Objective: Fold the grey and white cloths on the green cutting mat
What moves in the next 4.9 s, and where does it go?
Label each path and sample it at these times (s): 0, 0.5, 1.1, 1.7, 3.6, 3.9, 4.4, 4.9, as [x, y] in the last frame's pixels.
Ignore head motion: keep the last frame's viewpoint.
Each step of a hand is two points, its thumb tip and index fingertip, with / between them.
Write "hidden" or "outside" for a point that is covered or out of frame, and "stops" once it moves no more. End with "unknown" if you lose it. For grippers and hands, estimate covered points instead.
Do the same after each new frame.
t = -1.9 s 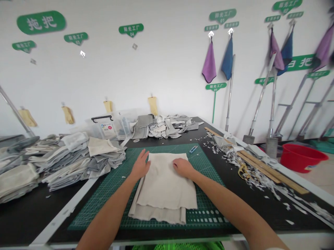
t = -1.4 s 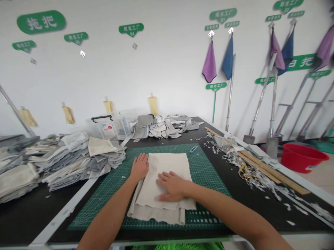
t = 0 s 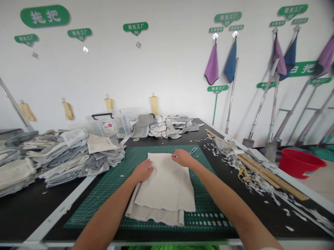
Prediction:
left hand: [153, 168]/[152, 163] [153, 168]/[153, 163] [153, 168]/[152, 163] [152, 168]/[152, 163] [146, 165]/[148, 166] [144, 168]/[151, 159] [148, 173]/[154, 161] [166, 175]/[167, 161]
right hand: [173, 159]/[172, 159] [171, 167]/[171, 167] [173, 155]/[172, 157] [175, 148]/[176, 145] [162, 202]/[160, 200] [162, 184]/[163, 186] [172, 159]/[169, 159] [168, 158]/[165, 162]

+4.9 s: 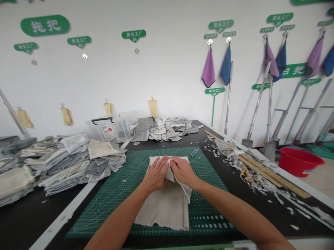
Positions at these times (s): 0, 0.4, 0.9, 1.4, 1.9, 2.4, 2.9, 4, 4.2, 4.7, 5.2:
off-white cloth: [164, 194] [163, 194] [162, 191] [163, 177] [161, 169] [164, 172] [164, 191] [164, 192] [162, 186] [159, 170] [158, 131]
left hand: [169, 178]/[170, 163] [156, 162]/[158, 158] [148, 148]/[149, 145] [130, 135]/[128, 131] [120, 123]/[118, 120] [146, 132]/[147, 130] [149, 157]/[149, 161] [149, 189]/[154, 189] [138, 152]/[141, 150] [133, 127]/[133, 118] [138, 112]/[133, 101]
right hand: [171, 160]/[168, 164] [170, 165]/[170, 167] [174, 172]/[177, 173] [192, 131]/[188, 128] [193, 107]/[192, 108] [182, 123]/[181, 127] [181, 154]/[183, 163] [189, 182]/[189, 185] [187, 150]/[188, 157] [189, 112]/[182, 114] unknown

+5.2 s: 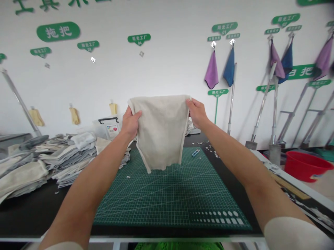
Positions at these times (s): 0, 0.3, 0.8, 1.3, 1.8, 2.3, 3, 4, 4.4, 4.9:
off-white cloth: [161, 131] [163, 147] [169, 202] [170, 215] [168, 193] [163, 186] [163, 191] [164, 189] [165, 191] [167, 182]
left hand: [143, 113]/[139, 102] [144, 148]/[139, 134] [129, 217]/[137, 221] [153, 213]/[152, 210] [145, 174]/[146, 173] [146, 165]/[147, 165] [163, 184]/[167, 174] [154, 162]/[147, 160] [156, 164]/[154, 162] [157, 159]/[157, 157]

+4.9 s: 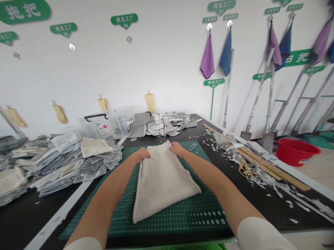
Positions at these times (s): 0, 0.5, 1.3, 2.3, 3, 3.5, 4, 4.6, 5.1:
off-white cloth: [162, 181] [165, 178] [167, 182] [160, 176] [155, 177] [158, 176] [156, 171] [162, 171] [175, 174]
left hand: [151, 158]/[151, 155] [147, 169]/[149, 168] [147, 190]/[150, 185] [141, 173]/[147, 166] [146, 169]/[141, 168] [149, 172]/[150, 169] [143, 166]/[144, 164] [149, 160]/[147, 153] [178, 152]/[172, 148]
right hand: [168, 148]/[169, 146] [185, 159]/[180, 157] [186, 176]/[182, 176] [176, 166]/[171, 162] [161, 184]/[160, 170] [162, 183]/[163, 169] [174, 183]/[175, 172] [180, 190]/[177, 176] [193, 161]/[189, 162]

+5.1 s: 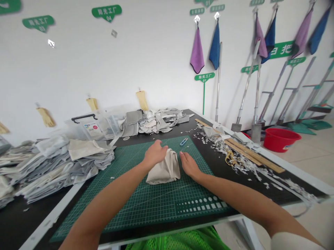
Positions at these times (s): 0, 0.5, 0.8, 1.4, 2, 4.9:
off-white cloth: [164, 169] [165, 170] [165, 169] [157, 173] [158, 162] outside
left hand: [167, 147]/[162, 144] [168, 165]/[167, 161] [165, 166]/[166, 160] [157, 162]/[159, 156] [156, 171]/[158, 166] [29, 207]/[25, 200]
right hand: [181, 155]/[178, 156] [174, 159]/[175, 160] [170, 164]/[172, 157] [168, 161]/[169, 153] [167, 161]/[167, 155] [157, 178]/[157, 178]

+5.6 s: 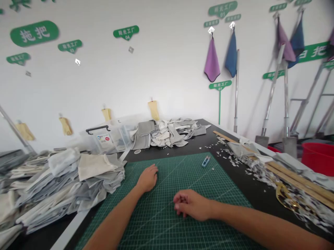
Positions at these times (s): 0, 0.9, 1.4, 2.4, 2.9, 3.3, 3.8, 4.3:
grey cloth: [146, 128] [146, 128] [146, 128] [148, 126] [160, 142] [158, 139] [166, 143] [165, 158]
left hand: [155, 175]/[158, 170] [157, 146]/[155, 147] [157, 134]/[157, 131] [160, 130]/[160, 124] [154, 125]/[154, 116] unknown
right hand: [176, 207]/[174, 205] [166, 169]/[165, 168] [165, 174]/[165, 170] [167, 173]/[167, 170] [166, 170]/[167, 167] [167, 157]/[180, 140] [169, 157]/[177, 135] [174, 136]/[170, 138]

